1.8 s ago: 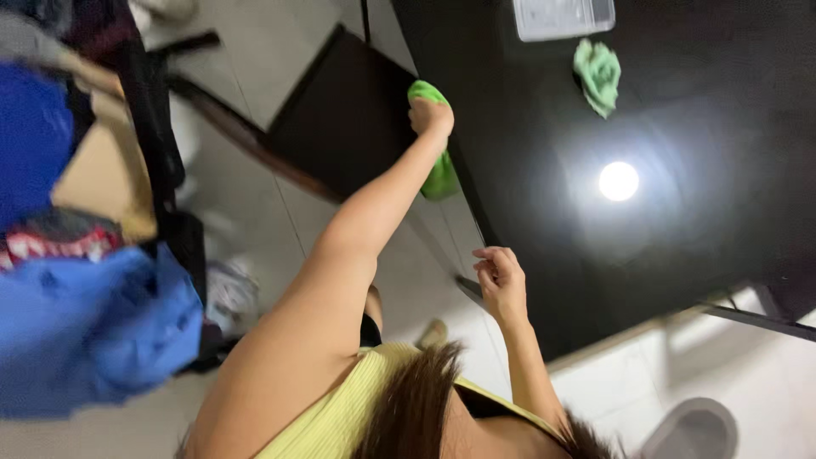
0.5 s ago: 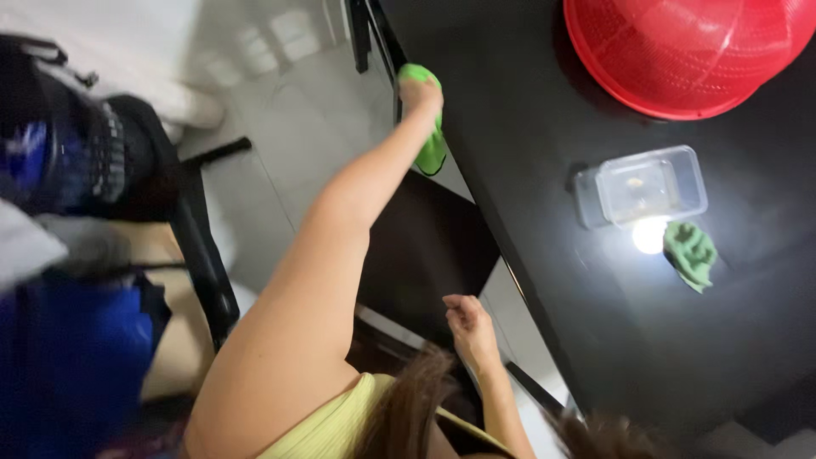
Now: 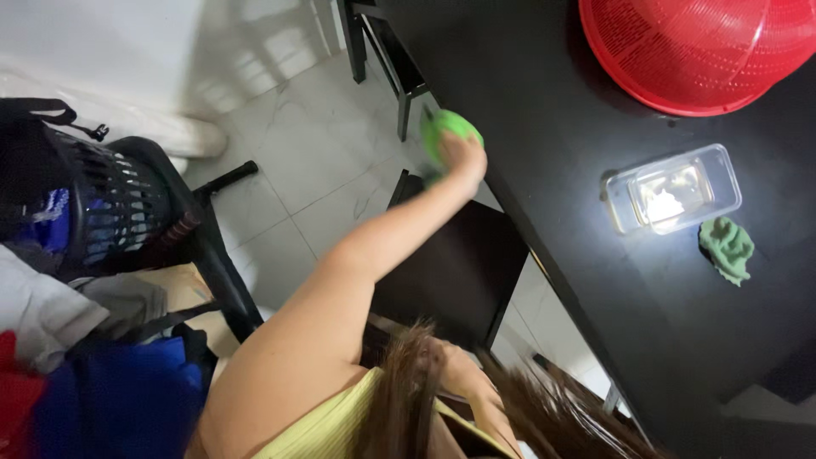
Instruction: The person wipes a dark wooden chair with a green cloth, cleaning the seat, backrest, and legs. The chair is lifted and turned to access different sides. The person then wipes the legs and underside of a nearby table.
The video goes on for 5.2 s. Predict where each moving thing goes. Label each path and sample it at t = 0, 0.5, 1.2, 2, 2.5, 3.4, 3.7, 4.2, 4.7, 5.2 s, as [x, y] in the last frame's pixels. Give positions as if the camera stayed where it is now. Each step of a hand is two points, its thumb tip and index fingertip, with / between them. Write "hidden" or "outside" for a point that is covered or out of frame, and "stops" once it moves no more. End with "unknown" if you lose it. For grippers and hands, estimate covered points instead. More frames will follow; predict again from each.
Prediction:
bright green cloth with dark trim: [446, 133] [437, 289] [456, 408] outside outside outside outside outside outside outside
dark wooden chair: [440, 280] [440, 292] [460, 325] [476, 376] [467, 437] outside outside outside outside outside
left hand: [469, 130]/[448, 129] [446, 280]/[450, 275] [441, 400]/[447, 381] outside/[406, 457] outside outside outside outside outside outside
right hand: [438, 327]/[434, 321] [439, 375]/[442, 373] [439, 432]/[456, 438] outside outside outside outside outside outside outside

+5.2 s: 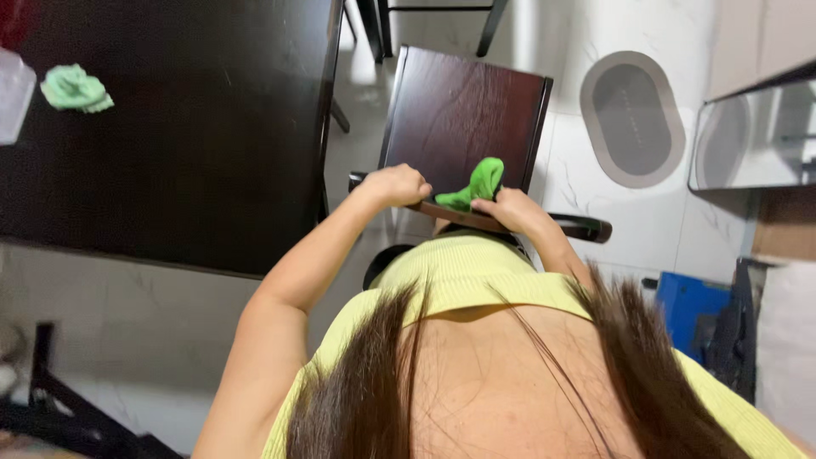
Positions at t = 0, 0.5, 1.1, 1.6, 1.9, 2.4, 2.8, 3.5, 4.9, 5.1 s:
bright green cloth with dark trim: [477, 186] [468, 141] [516, 147] [367, 150] [376, 141] [395, 161] [373, 148] [532, 138] [555, 145] [543, 155]
dark wooden chair: [462, 140] [456, 98] [450, 93] [444, 86] [445, 86] [440, 90] [452, 97] [465, 110] [477, 101] [472, 104]
left hand: [427, 189]/[418, 197] [423, 143]/[416, 155] [351, 144]/[336, 134] [343, 144]/[344, 143] [340, 141]/[343, 140] [356, 141]/[344, 142] [356, 138]/[345, 137] [354, 136]/[336, 133] [491, 162]/[474, 157] [488, 162]/[472, 156]
right hand: [473, 205]/[494, 213] [467, 154]/[490, 165] [524, 170]/[519, 147] [363, 167]/[372, 148] [363, 135]/[371, 156] [392, 146]/[394, 163] [380, 172]/[382, 151] [509, 163]/[514, 140] [567, 149]/[572, 142] [550, 146]/[556, 151]

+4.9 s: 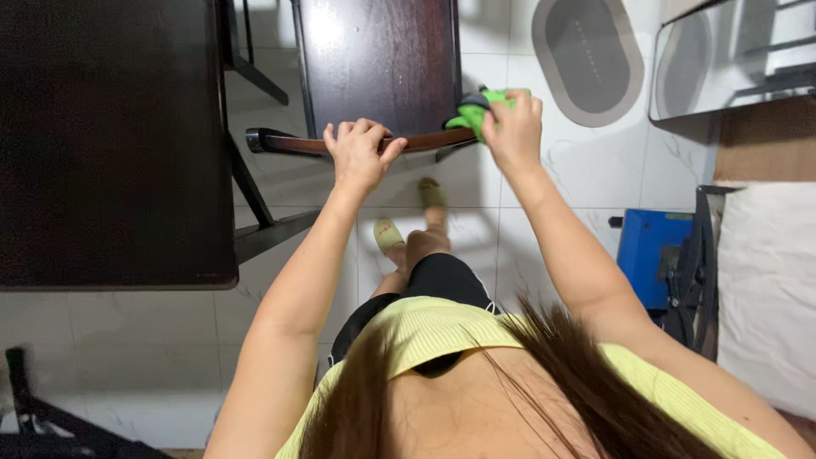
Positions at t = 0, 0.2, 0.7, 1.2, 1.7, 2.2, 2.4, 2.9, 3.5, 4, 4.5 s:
bright green cloth with dark trim: [476, 113] [475, 119] [455, 119] [366, 163] [296, 187] [449, 195] [390, 199] [370, 201] [327, 202] [335, 195] [394, 199]
dark wooden chair: [380, 74] [383, 75] [400, 50] [398, 74] [379, 103] [372, 131] [369, 130] [358, 134] [356, 134] [356, 123] [369, 133]
left hand: [405, 143]/[388, 139] [403, 143]/[387, 137] [384, 112]/[332, 104] [370, 173]/[326, 189] [374, 211]/[330, 228] [377, 236]/[331, 253] stops
right hand: [488, 116]/[493, 107] [481, 110]/[489, 113] [474, 120]/[459, 120] [395, 167]/[387, 170] [321, 207]/[316, 201] [436, 198]/[423, 194] [370, 193]/[367, 189] [366, 199]/[364, 199] [318, 205]/[324, 195] [315, 198]/[318, 190] [387, 206]/[374, 192]

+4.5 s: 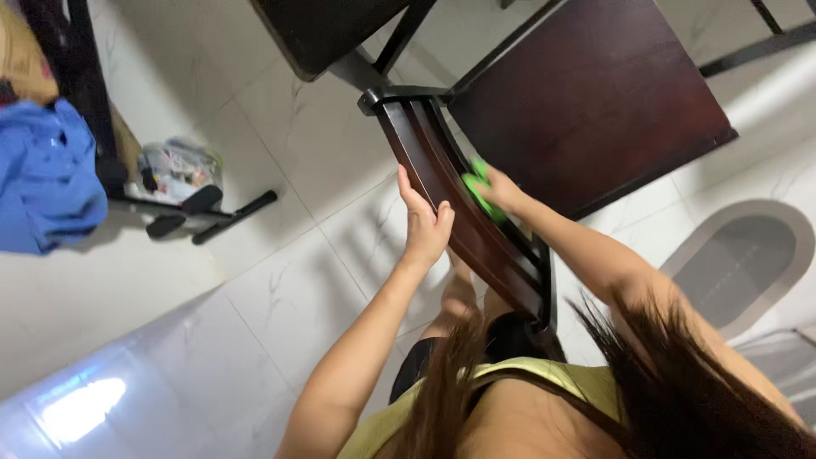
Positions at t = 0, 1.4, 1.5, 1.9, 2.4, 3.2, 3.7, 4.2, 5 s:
bright green cloth with dark trim: [481, 186] [634, 209] [644, 210] [634, 207] [648, 215] [568, 185] [678, 127] [521, 72] outside
dark wooden chair: [561, 125] [614, 127] [618, 124] [616, 118] [635, 113] [599, 131] [612, 152] [595, 126] [592, 129]
left hand: [444, 204]/[398, 165] [555, 122]/[487, 87] [562, 114]/[490, 94] [548, 100]/[497, 94] [485, 132]/[458, 120] [576, 223]/[562, 217] [566, 210]/[557, 214] [549, 206]/[525, 209] [567, 211]/[555, 216]
right hand: [470, 184]/[474, 161] [635, 217]/[635, 201] [644, 218]/[645, 200] [634, 218]/[638, 195] [670, 213]/[656, 186] [572, 215]/[550, 210] [646, 169]/[645, 153] [509, 99]/[495, 88] outside

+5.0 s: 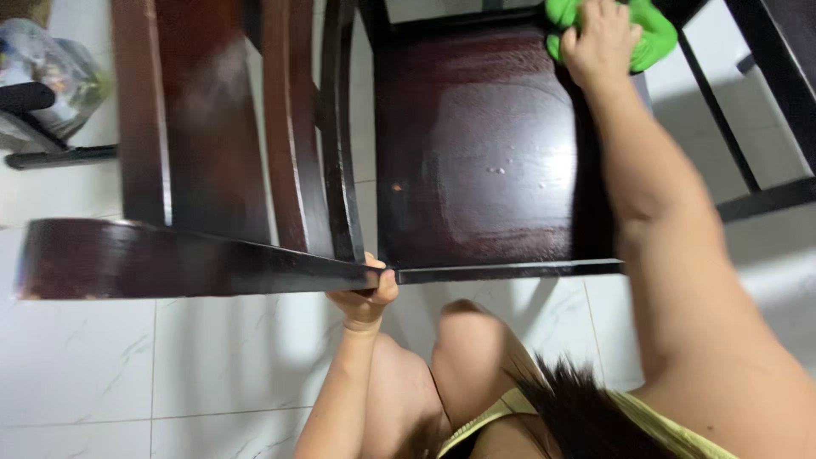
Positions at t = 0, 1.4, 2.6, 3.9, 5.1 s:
bright green cloth with dark trim: [615, 31] [490, 202] [628, 241] [468, 259] [605, 36]
dark wooden chair: [478, 153] [504, 165] [490, 205] [499, 195] [489, 159]
left hand: [392, 266]/[378, 273] [383, 258]/[332, 236] [395, 286]/[349, 228] [399, 267]/[364, 239] [394, 265]/[382, 269]
right hand: [567, 30]/[577, 14] [447, 249]/[451, 210] [610, 257]/[611, 237] [487, 294]/[475, 281] [570, 41]/[585, 21]

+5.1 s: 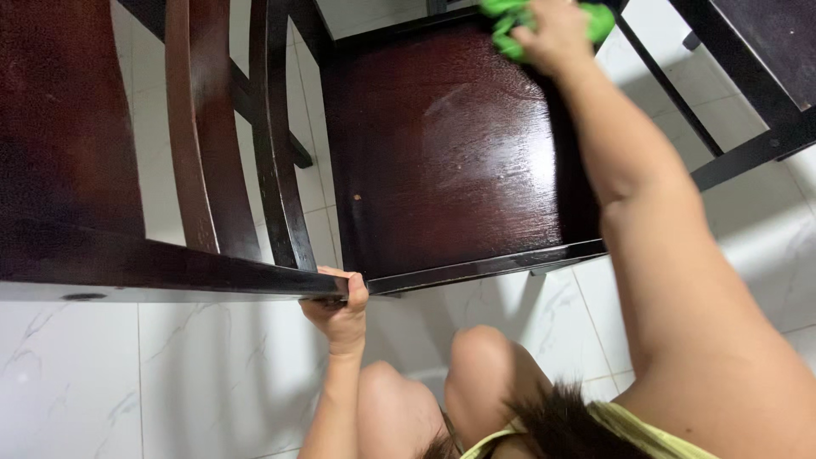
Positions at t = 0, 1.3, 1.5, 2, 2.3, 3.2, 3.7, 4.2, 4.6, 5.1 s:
bright green cloth with dark trim: [542, 24] [623, 191] [631, 187] [662, 240] [686, 259] outside hidden hidden hidden hidden
dark wooden chair: [440, 153] [449, 155] [453, 153] [451, 208] [451, 224] [487, 305] hidden hidden hidden hidden
left hand: [360, 274]/[348, 280] [360, 276]/[329, 268] [348, 271]/[319, 270] [308, 319]/[286, 318] [290, 330]/[268, 334] outside unknown
right hand: [510, 34]/[521, 14] [620, 182]/[607, 178] [622, 167]/[601, 164] [657, 220]/[639, 208] [687, 239]/[670, 223] outside/[810, 346] unknown

